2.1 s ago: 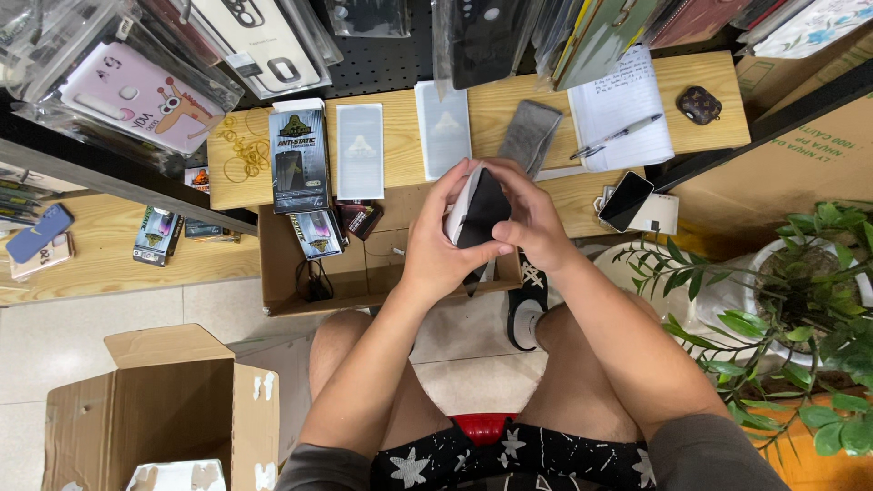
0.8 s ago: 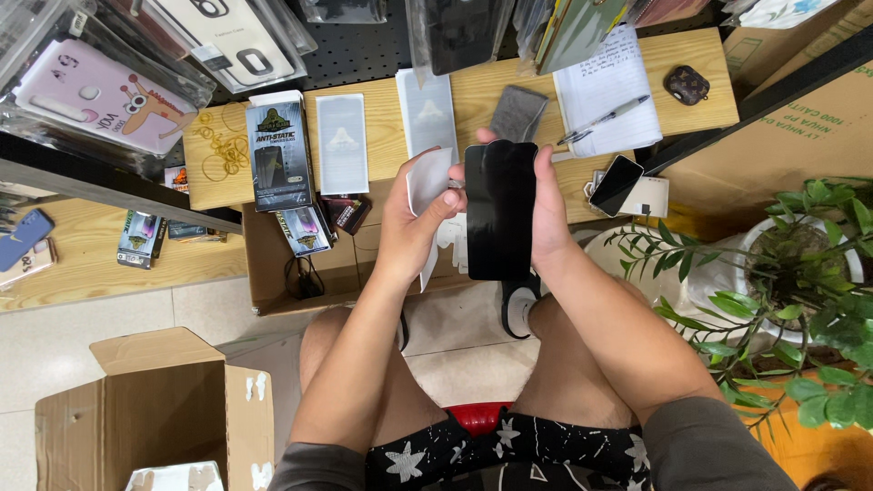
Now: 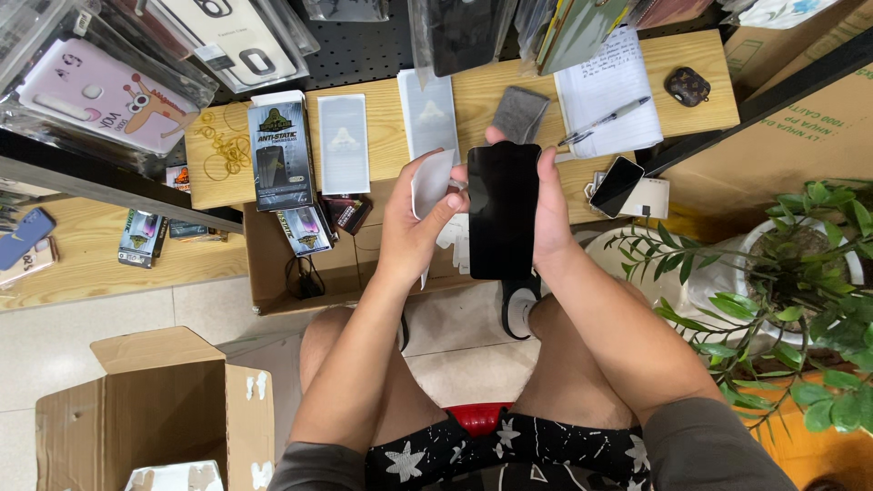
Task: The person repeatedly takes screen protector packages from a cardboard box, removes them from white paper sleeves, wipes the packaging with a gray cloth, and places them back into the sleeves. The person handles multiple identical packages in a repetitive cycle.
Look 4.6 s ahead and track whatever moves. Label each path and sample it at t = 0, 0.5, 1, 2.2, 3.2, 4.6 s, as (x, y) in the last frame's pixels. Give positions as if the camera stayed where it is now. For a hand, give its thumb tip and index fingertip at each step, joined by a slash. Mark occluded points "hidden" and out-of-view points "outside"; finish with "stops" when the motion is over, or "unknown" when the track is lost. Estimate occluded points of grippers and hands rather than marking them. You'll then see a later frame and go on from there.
black glass screen protector with gold print: (502, 211) (496, 204) (475, 198) (465, 229) (463, 228) (490, 239)
white paper sleeve: (430, 207) (435, 201) (468, 208) (447, 256) (452, 254) (469, 264)
left hand: (457, 196)/(442, 153) (449, 188)/(438, 151) (482, 206)/(483, 163) (439, 208)/(475, 213) (428, 212)/(485, 198) (459, 213)/(500, 208)
right hand: (550, 151)/(483, 133) (540, 149)/(499, 121) (502, 172)/(501, 127) (476, 244)/(450, 185) (527, 197)/(519, 129) (553, 191)/(485, 159)

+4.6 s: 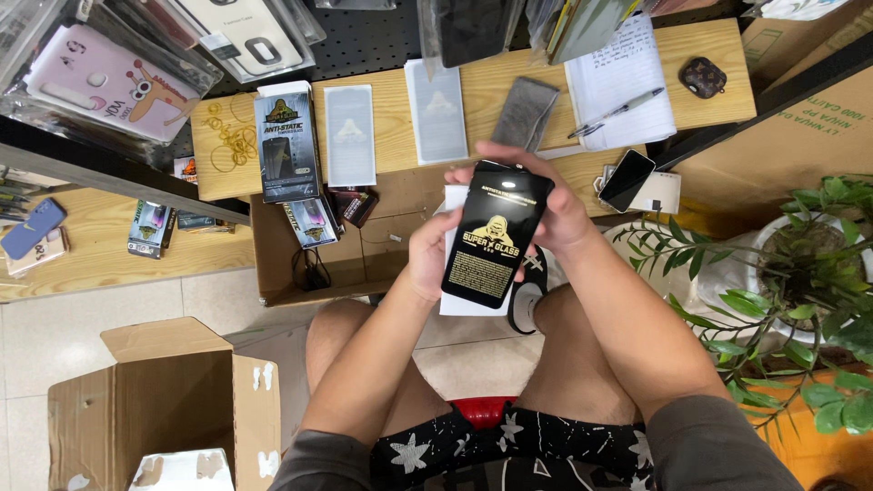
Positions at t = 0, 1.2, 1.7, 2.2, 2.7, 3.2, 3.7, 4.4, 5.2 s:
black glass screen protector with gold print: (495, 232) (556, 164) (499, 191) hidden hidden hidden hidden hidden hidden
white paper sleeve: (473, 256) (510, 266) (501, 255) (468, 236) (447, 192) (460, 162) (459, 164) (447, 154) (463, 158)
left hand: (464, 205)/(506, 200) (520, 242)/(524, 243) (506, 213)/(499, 218) (480, 192)/(476, 196) (416, 163)/(414, 157) (452, 173)/(407, 144) (445, 171)/(398, 140) (416, 154)/(401, 135) (458, 174)/(416, 165)
right hand: (560, 182)/(490, 150) (625, 97)/(553, 79) (543, 124)/(489, 120) (484, 184)/(467, 177) (463, 218)/(457, 202) (460, 169)/(505, 144) (470, 164)/(499, 150) (482, 158)/(515, 106) (467, 171)/(520, 149)

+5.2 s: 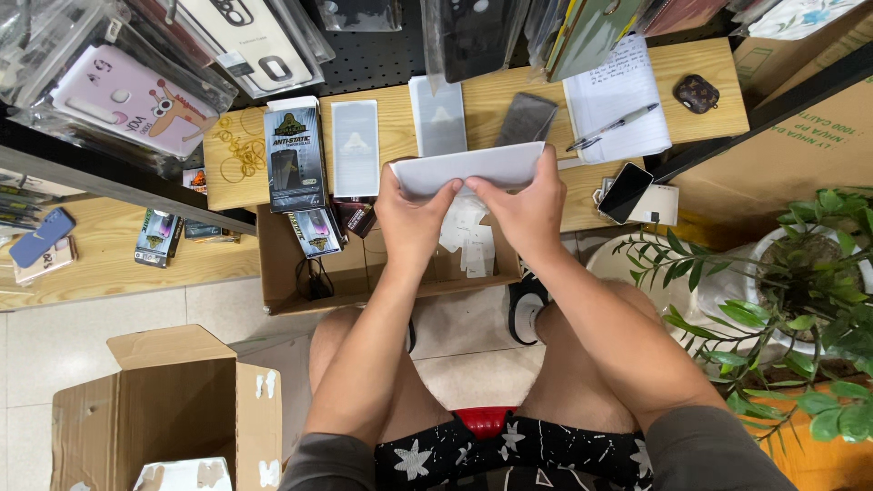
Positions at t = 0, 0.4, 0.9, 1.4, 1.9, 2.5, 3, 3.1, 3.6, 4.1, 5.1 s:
white paper sleeve: (467, 169) (464, 169) (452, 161) (443, 125) (435, 124) (444, 127) stops
black glass screen protector with gold print: hidden hidden hidden hidden hidden hidden hidden hidden hidden (438, 176) (586, 197)
white paper sleeve: (355, 147) (355, 147) (355, 147) (355, 147) (355, 147) (362, 159) (474, 194) (466, 202) (430, 246) (448, 269) (553, 325)
left hand: (461, 185)/(420, 177) (453, 178)/(422, 178) (418, 169)/(408, 160) (383, 162)/(363, 147) (365, 181)/(349, 199) (375, 192)/(372, 193) (446, 234)/(447, 225) (434, 217)/(438, 196) (390, 210)/(465, 215) (416, 214)/(474, 227) (497, 284)/(570, 296)
right hand: (470, 183)/(520, 161) (469, 175)/(511, 163) (496, 162)/(498, 159) (464, 166)/(455, 152) (446, 177)/(445, 153) (446, 201)/(443, 189) (462, 222)/(456, 216) (460, 229)/(449, 231) (441, 274)/(444, 294) (476, 273)/(468, 273) (656, 137)/(610, 113)

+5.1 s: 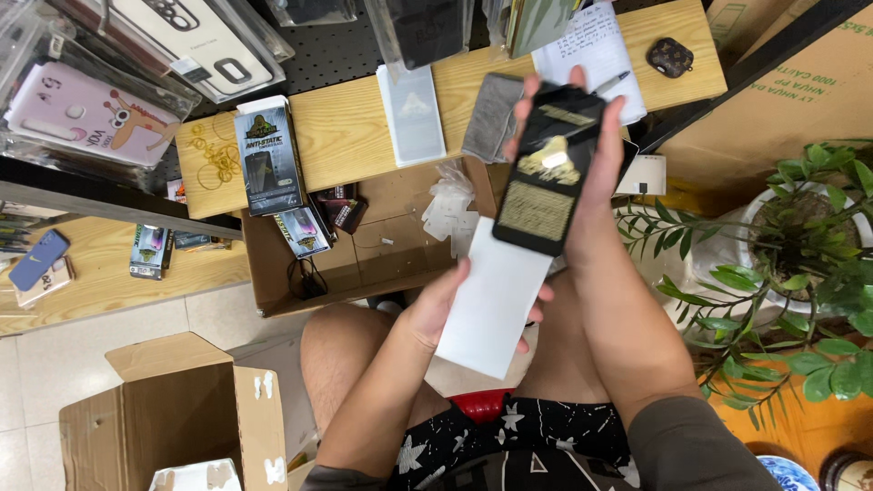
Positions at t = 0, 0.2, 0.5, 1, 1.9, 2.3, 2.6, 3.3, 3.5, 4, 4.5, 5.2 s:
black glass screen protector with gold print: (550, 169) (483, 211) (453, 255) (433, 241) (360, 217) (369, 220) (428, 240) (374, 216) (389, 225) (443, 252) (437, 248) (420, 240)
white paper sleeve: (491, 299) (472, 286) (441, 268) (404, 253) (330, 233) (340, 236) (402, 251) (344, 230) (355, 242) (413, 262) (413, 260) (394, 253)
left hand: (465, 264)/(543, 271) (433, 226)/(514, 236) (412, 217)/(485, 218) (389, 215)/(458, 207) (310, 205)/(372, 176) (322, 200)/(388, 177) (394, 223)/(441, 209) (322, 194)/(391, 176) (335, 198)/(413, 182) (416, 227)/(458, 229) (402, 224)/(442, 224) (375, 207)/(438, 199)
right hand: (613, 100)/(565, 80) (530, 134)/(485, 115) (490, 172)/(449, 158) (464, 226)/(451, 149) (390, 317)/(354, 278) (401, 323)/(364, 278) (447, 250)/(412, 199) (393, 348)/(356, 306) (400, 329)/(363, 288) (445, 257)/(415, 198) (429, 256)/(408, 191) (451, 235)/(439, 165)

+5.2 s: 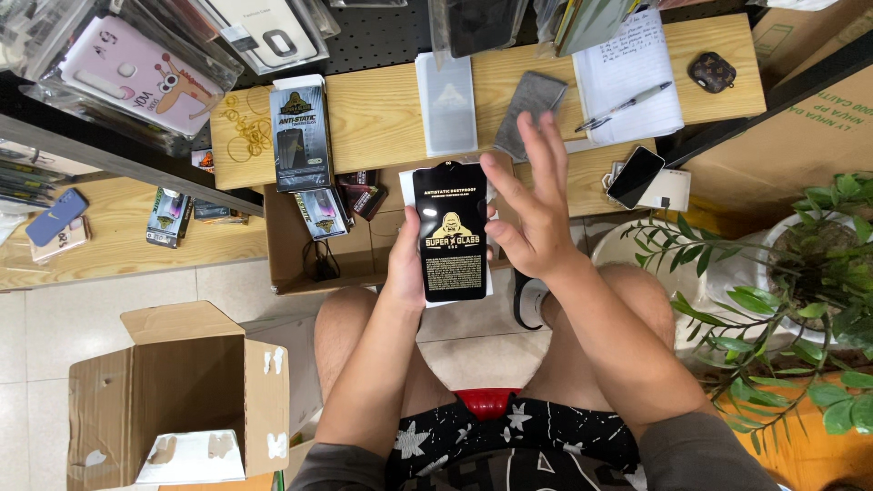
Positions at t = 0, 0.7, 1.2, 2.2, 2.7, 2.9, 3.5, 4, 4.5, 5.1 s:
black glass screen protector with gold print: (452, 232) (413, 205) (373, 188) (398, 196) (383, 196) (385, 196) (415, 185) (445, 217) (478, 225) (481, 215)
white paper sleeve: (443, 237) (402, 208) (374, 188) (391, 195) (380, 199) (379, 199) (399, 210) (420, 217) (460, 211) (458, 219)
left hand: (412, 195)/(474, 192) (371, 181)/(433, 166) (332, 168)/(370, 136) (349, 177)/(394, 148) (332, 176)/(380, 147) (331, 174)/(372, 143) (401, 185)/(413, 167) (436, 187)/(425, 160) (504, 268)/(461, 160) (508, 268)/(461, 167)
right hand: (487, 228)/(482, 158) (469, 272)/(442, 213) (461, 296)/(427, 242) (435, 324)/(408, 274) (470, 295)/(439, 249) (470, 301)/(438, 251) (453, 321)/(423, 271) (474, 287)/(441, 242) (514, 243)/(475, 193) (492, 231)/(479, 153)

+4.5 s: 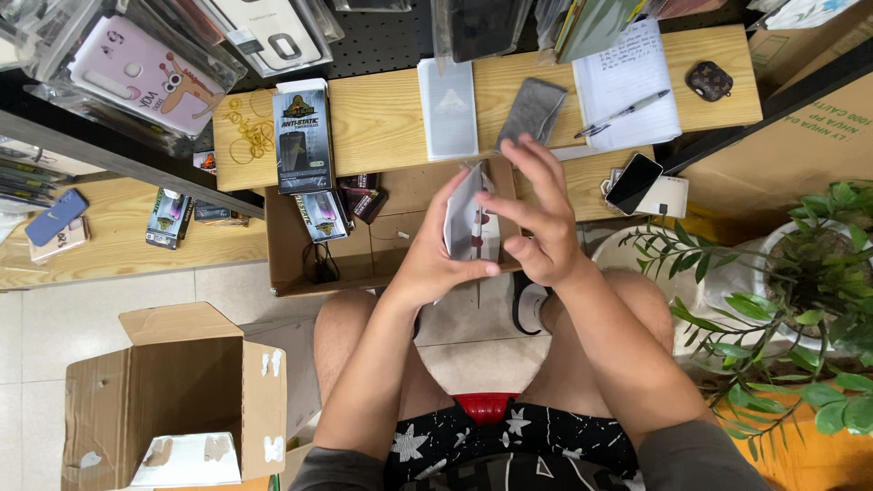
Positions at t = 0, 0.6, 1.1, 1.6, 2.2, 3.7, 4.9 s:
black glass screen protector with gold print: (479, 229) (481, 220) (530, 219) (515, 230) (512, 230) stops
white paper sleeve: (461, 215) (459, 224) (437, 219) (445, 224) stops
left hand: (504, 272)/(462, 165) (508, 272)/(462, 172) (460, 216)/(445, 178) (471, 219)/(469, 187) (470, 215)/(466, 188) stops
right hand: (515, 247)/(476, 197) (493, 236)/(481, 159) (578, 174)/(514, 135) (567, 182)/(497, 153) (563, 177)/(493, 153) (556, 172)/(492, 153) (553, 167)/(490, 147)

